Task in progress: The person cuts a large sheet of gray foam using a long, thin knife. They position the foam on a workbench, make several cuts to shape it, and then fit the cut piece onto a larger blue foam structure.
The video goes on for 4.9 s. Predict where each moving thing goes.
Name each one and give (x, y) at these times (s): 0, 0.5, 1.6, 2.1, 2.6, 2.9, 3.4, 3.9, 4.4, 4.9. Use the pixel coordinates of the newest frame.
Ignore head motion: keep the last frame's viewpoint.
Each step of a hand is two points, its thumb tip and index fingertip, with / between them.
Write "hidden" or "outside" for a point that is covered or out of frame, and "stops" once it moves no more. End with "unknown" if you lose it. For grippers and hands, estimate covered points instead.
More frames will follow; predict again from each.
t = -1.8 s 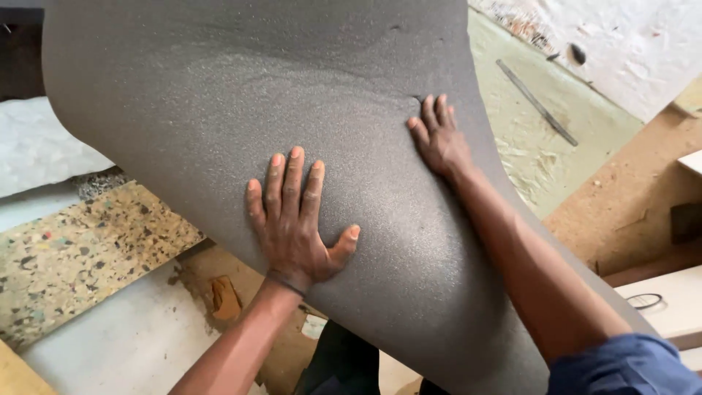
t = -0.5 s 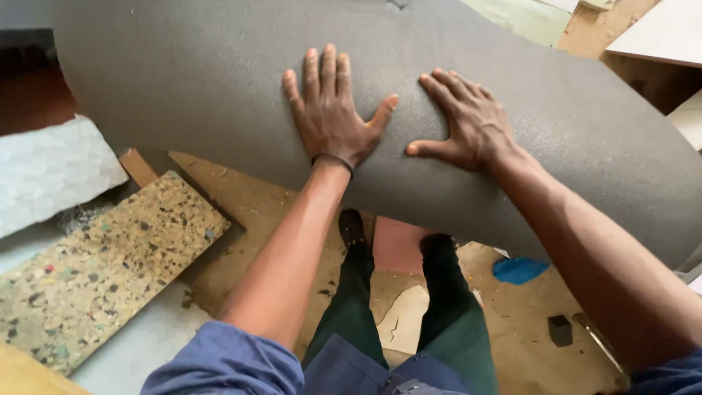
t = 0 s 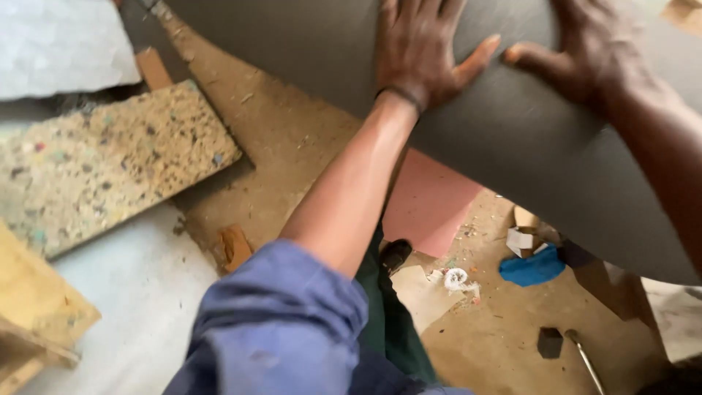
large gray foam sheet: (483, 88) (519, 91) outside outside outside outside outside outside outside outside
right hand: (508, 51)/outside (504, 68)/(579, 9) (489, 72)/outside (500, 72)/outside (499, 68)/outside (496, 72)/(573, 9) (496, 66)/outside (502, 64)/outside (517, 45)/outside outside

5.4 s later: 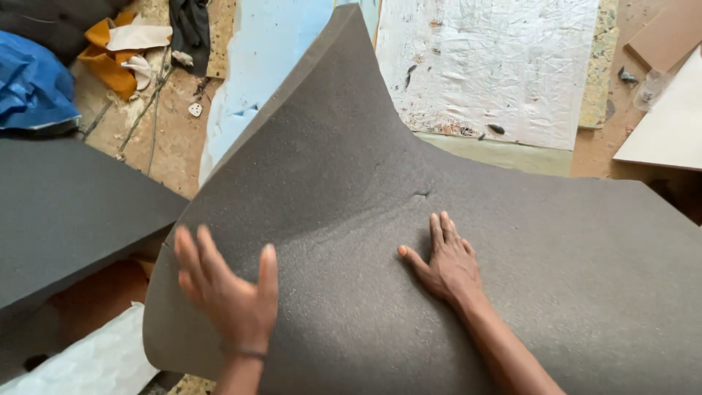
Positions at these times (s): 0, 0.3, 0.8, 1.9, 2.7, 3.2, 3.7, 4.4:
large gray foam sheet: (400, 247) (392, 240) (381, 221) (383, 229) (397, 229) (390, 237) (376, 224) (366, 212)
left hand: (268, 247)/(200, 228) (302, 102)/(274, 79) (345, 64)/(304, 53) (361, 115)/(338, 86) (418, 236)/(395, 195) (421, 230)/(402, 186) (413, 234)/(405, 189) (258, 214)/(213, 186)
right hand: (402, 248)/(436, 217) (401, 196)/(426, 175) (385, 168)/(404, 147) (368, 193)/(382, 182) (422, 157)/(428, 151) (476, 175)/(489, 166) (389, 197)/(391, 181) (311, 164)/(275, 103)

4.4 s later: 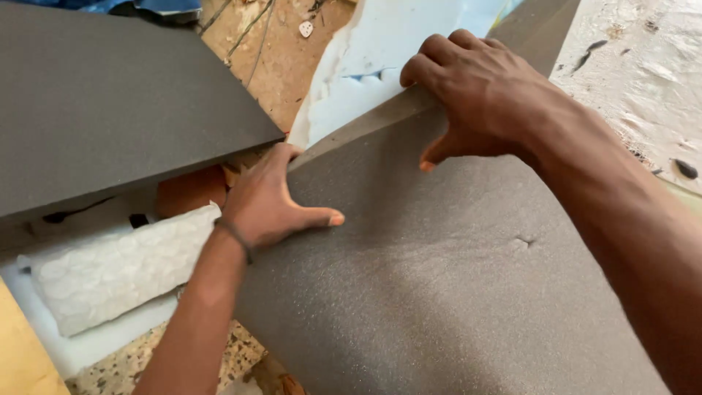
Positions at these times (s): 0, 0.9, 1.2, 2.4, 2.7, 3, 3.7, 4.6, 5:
large gray foam sheet: (472, 263) (469, 323) (467, 338) (483, 341) (500, 324) (529, 326) (523, 297) (508, 301) (494, 296)
left hand: (340, 218)/(300, 158) (348, 280)/(351, 246) (342, 278)/(355, 241) (408, 316)/(378, 233) (545, 389)/(497, 302) (550, 321)/(509, 256) (523, 301)/(483, 250) (617, 321)/(598, 264) (597, 326)/(574, 288)
right hand: (422, 171)/(406, 76) (454, 282)/(446, 240) (433, 317)/(427, 241) (386, 276)/(369, 224) (380, 266)/(369, 213) (394, 234)/(419, 181) outside (620, 325)/(644, 299) (601, 325)/(609, 301)

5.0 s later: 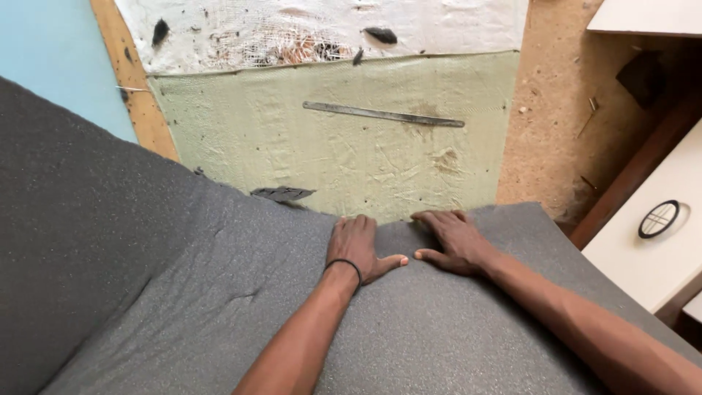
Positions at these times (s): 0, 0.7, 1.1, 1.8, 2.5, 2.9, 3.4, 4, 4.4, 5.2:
large gray foam sheet: (296, 302) (295, 304) (281, 311) (289, 305) (228, 313) (230, 326) (170, 380) outside outside outside
long thin metal blade: (384, 114) (384, 114) (384, 114) (384, 114) (384, 114) (384, 114) (399, 106) (23, 313) outside outside
left hand: (408, 260)/(378, 226) (405, 251)/(388, 245) (402, 248)/(388, 242) (402, 251)/(385, 245) (349, 204)/(351, 197) (163, 347)/(180, 291) unknown
right hand: (410, 257)/(412, 220) (414, 247)/(408, 235) (445, 241)/(445, 245) (478, 237)/(480, 240) (298, 346)/(318, 291) (295, 277)/(313, 250) (426, 119)/(425, 102) outside outside outside

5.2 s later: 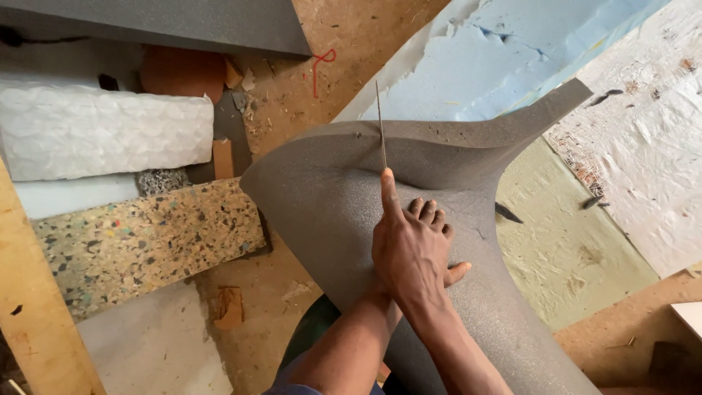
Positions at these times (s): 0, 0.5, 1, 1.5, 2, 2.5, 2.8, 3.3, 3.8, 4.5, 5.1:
large gray foam sheet: (411, 236) (410, 239) (413, 235) (410, 234) (409, 233) (408, 233) (408, 230) (407, 229) (406, 230) (442, 253) (464, 250)
long thin metal blade: (383, 145) (384, 181) (387, 197) (382, 191) (381, 179) (386, 204) (381, 193) (386, 216) (384, 207) (546, 225) (565, 205)
left hand: (465, 266)/(450, 217) (469, 271)/(445, 223) (466, 272)/(445, 228) (469, 270)/(450, 222) (468, 271)/(449, 226) (468, 270)/(447, 226) (467, 272)/(449, 225) (467, 270)/(448, 225) (465, 267)/(446, 228) (464, 265)/(448, 229) (507, 170)/(506, 124)
right hand: (390, 222)/(386, 170) (390, 272)/(388, 210) (396, 279)/(392, 224) (394, 260)/(386, 212) (401, 259)/(388, 208) (406, 283)/(392, 228) (399, 264)/(389, 215) (400, 283)/(394, 240) (399, 277)/(390, 231) (548, 245)/(553, 231) (461, 195)/(477, 185)

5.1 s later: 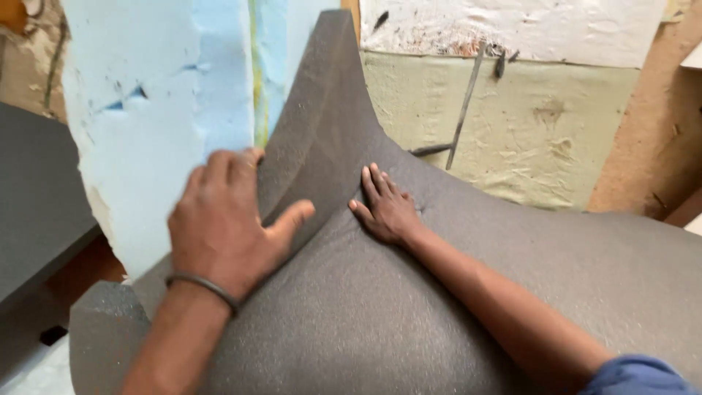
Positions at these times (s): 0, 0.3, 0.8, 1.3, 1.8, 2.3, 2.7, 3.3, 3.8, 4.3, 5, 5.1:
large gray foam sheet: (378, 274) (380, 262) (385, 254) (381, 256) (384, 250) (380, 258) (382, 259) (383, 256) (384, 254) (381, 263) (378, 249) (378, 255)
long dark foam scrap: (431, 149) (431, 149) (431, 149) (405, 163) (476, 142) stops
left hand: (304, 200)/(258, 152) (330, 219)/(290, 177) (329, 199)/(303, 154) (423, 231)/(384, 201) (414, 189)/(400, 160) (415, 206)/(394, 194) (411, 205)/(399, 207) (416, 201)/(400, 205) (416, 201)/(401, 204) (418, 200)/(401, 205) (358, 150)/(337, 89) (362, 154)/(337, 95)
right hand: (350, 199)/(363, 167) (343, 209)/(355, 181) (338, 218)/(348, 198) (386, 204)/(369, 181) (423, 194)/(424, 165) (415, 211)/(413, 202) (409, 206)/(406, 210) (454, 209)/(448, 208) (481, 207)/(476, 204) (481, 213)/(487, 214) (347, 208)/(352, 174) (345, 206)/(349, 173)

